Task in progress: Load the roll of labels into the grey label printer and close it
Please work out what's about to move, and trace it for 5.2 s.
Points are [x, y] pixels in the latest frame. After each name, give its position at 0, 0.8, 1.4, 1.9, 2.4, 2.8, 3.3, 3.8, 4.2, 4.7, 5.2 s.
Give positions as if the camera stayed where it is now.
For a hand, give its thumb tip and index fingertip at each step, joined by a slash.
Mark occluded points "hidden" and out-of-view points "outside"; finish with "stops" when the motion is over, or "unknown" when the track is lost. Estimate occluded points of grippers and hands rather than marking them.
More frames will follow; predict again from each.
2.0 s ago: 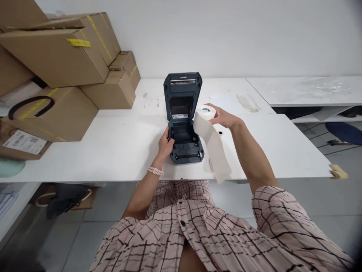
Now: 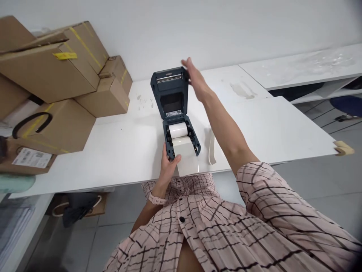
grey label printer: [175, 121] [181, 135] [181, 133] [181, 134] [179, 133] [179, 133] [181, 133] [176, 122] [175, 118] stops
large white label roll: [178, 131] [178, 131] [178, 131] [178, 131] [178, 131] [178, 131] [178, 131] [178, 131] [178, 131] [178, 131] [201, 112]
left hand: [181, 153]/[166, 142] [174, 147]/[167, 139] [174, 147]/[169, 138] [175, 161]/[171, 159] [185, 168]/[183, 177] [166, 150]/[163, 143] [168, 150]/[163, 139] [168, 131]/[161, 123] [170, 137]/[166, 128] [169, 138]/[169, 130] [169, 138]/[166, 128]

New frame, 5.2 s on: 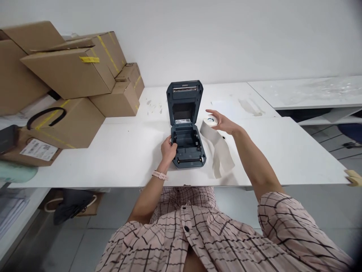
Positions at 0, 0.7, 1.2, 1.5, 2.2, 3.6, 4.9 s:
grey label printer: [186, 127] [186, 127] [186, 127] [186, 127] [186, 127] [187, 142] [189, 143]
small white paper roll: [223, 138] [200, 142] [186, 144] stops
left hand: [175, 145]/[173, 135] [175, 145]/[172, 135] [177, 144]/[173, 135] [179, 143]/[174, 135] [179, 144]/[175, 134] [169, 149]/[165, 143] [188, 173]/[184, 183]

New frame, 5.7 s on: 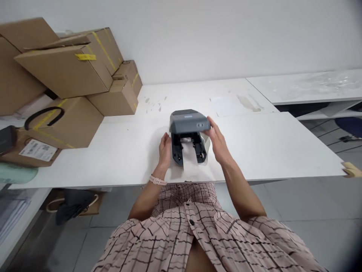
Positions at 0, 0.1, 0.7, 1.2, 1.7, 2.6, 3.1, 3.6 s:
grey label printer: [188, 134] [187, 127] [185, 123] stops
large white label roll: [205, 122] [205, 122] [205, 122] [205, 122] [205, 122] [189, 129] [186, 136] [186, 135]
small white paper roll: [186, 141] [186, 141] [185, 139] [210, 136] [221, 139] stops
left hand: [169, 137]/[167, 132] [176, 136]/[170, 130] [177, 142]/[177, 131] [176, 143]/[175, 129] [175, 142]/[174, 129] unknown
right hand: [209, 129]/[207, 116] [209, 106]/[205, 96] [186, 138]/[182, 138] [213, 142]/[203, 135] [223, 144]/[219, 134] [194, 136]/[187, 125] [183, 144]/[179, 134] [186, 165]/[182, 153]

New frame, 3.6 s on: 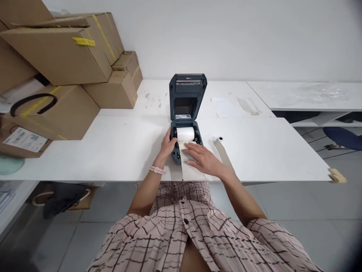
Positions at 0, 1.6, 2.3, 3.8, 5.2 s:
grey label printer: [186, 121] [187, 137] [187, 138] [190, 134] [188, 121]
large white label roll: [186, 134] hidden hidden hidden [209, 118]
left hand: [176, 139]/[174, 125] [179, 147]/[167, 139] [174, 161]/[174, 161] [164, 137]/[170, 129] [173, 139]/[175, 136]
right hand: [185, 164]/[181, 152] [200, 148]/[205, 136] [201, 150]/[203, 139] [219, 137]/[210, 127] [208, 129]/[202, 105]

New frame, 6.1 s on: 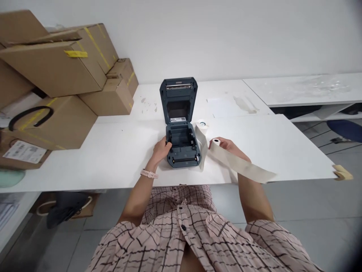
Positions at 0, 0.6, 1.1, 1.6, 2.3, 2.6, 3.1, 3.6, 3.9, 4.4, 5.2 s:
grey label printer: [181, 125] [181, 125] [181, 125] [181, 125] [181, 125] [181, 125] [181, 125] [179, 126] [183, 141] stops
small white paper roll: [215, 144] [179, 142] stops
left hand: [169, 143]/[172, 139] [171, 142]/[173, 137] [172, 142]/[173, 134] [174, 141]/[172, 134] stops
right hand: [213, 149]/[210, 145] [180, 144]/[175, 140] [193, 158]/[180, 152] [194, 165]/[177, 157] [196, 167]/[177, 158] [195, 166]/[177, 158] [193, 180]/[180, 160] [196, 71]/[185, 76] [197, 142]/[188, 133] [196, 154]/[189, 141] [195, 153]/[189, 146]

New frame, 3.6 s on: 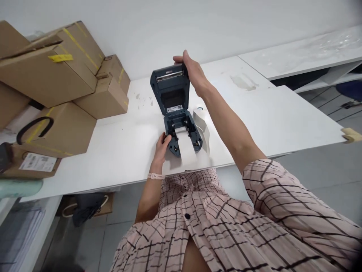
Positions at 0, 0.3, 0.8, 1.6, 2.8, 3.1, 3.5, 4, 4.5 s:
grey label printer: [176, 116] [181, 128] [181, 128] [181, 130] [176, 115] stops
small white paper roll: [181, 131] [181, 131] [181, 131] [181, 131] [181, 131] [181, 131] [181, 130] [179, 133] [229, 125]
right hand: [182, 53]/[172, 61] [195, 126]/[184, 119] [196, 140]/[188, 128] [195, 138]/[188, 132] [170, 94]/[172, 68] [181, 84]/[181, 69] [181, 126]/[180, 130] [181, 132]/[172, 132] [231, 131]/[226, 124]

